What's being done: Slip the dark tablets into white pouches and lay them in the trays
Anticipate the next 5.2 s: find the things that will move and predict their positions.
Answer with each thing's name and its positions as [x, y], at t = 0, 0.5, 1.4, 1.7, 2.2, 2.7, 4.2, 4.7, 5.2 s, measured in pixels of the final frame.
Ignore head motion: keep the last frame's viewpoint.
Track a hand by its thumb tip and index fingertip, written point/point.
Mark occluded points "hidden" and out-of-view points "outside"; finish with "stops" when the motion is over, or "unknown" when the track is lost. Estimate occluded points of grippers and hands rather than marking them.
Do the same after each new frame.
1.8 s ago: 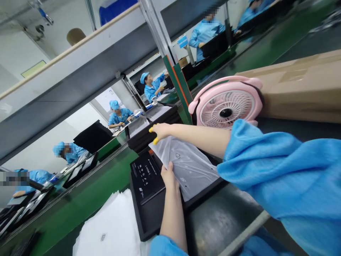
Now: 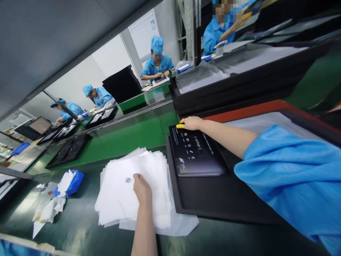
dark tablet: [197, 151] [223, 159] hidden hidden hidden outside outside hidden hidden
white pouch: [131, 185] [129, 185] [170, 212] [173, 201] [185, 198] [178, 209] [215, 195] [226, 188] [224, 161]
left hand: [139, 177]/[142, 176] [141, 174]/[144, 177] [187, 186]/[192, 194] [160, 177]/[165, 185] [189, 181]/[178, 187] [166, 180]/[166, 187] [296, 192]/[293, 207] [218, 163]/[199, 156] [192, 150]/[179, 147]
right hand: [179, 127]/[181, 125] [183, 131]/[187, 123] outside outside unknown

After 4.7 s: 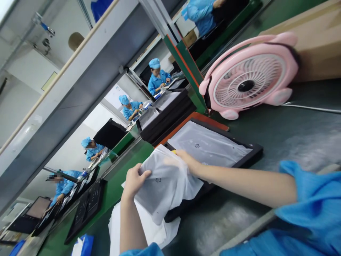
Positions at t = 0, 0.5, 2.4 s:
white pouch with a dark tablet inside: [208, 146] [208, 146] [188, 133]
white pouch: [165, 181] [159, 167] [153, 162]
black foam tray: [197, 165] [197, 165] [174, 150]
left hand: [149, 169]/[145, 170] [143, 168]/[143, 169] [139, 190]/[140, 189]

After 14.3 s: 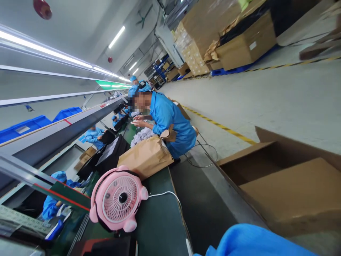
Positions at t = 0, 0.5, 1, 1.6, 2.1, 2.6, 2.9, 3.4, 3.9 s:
black foam tray: [115, 247] outside outside outside outside stops

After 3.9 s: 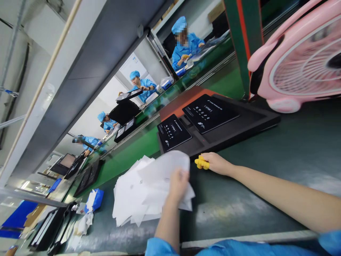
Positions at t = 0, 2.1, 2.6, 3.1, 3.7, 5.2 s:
dark tablet: [210, 113] [210, 113] [211, 119] [215, 109] [283, 137] [291, 183]
white pouch: hidden [195, 183] [198, 178] [200, 174] [209, 194] [213, 192]

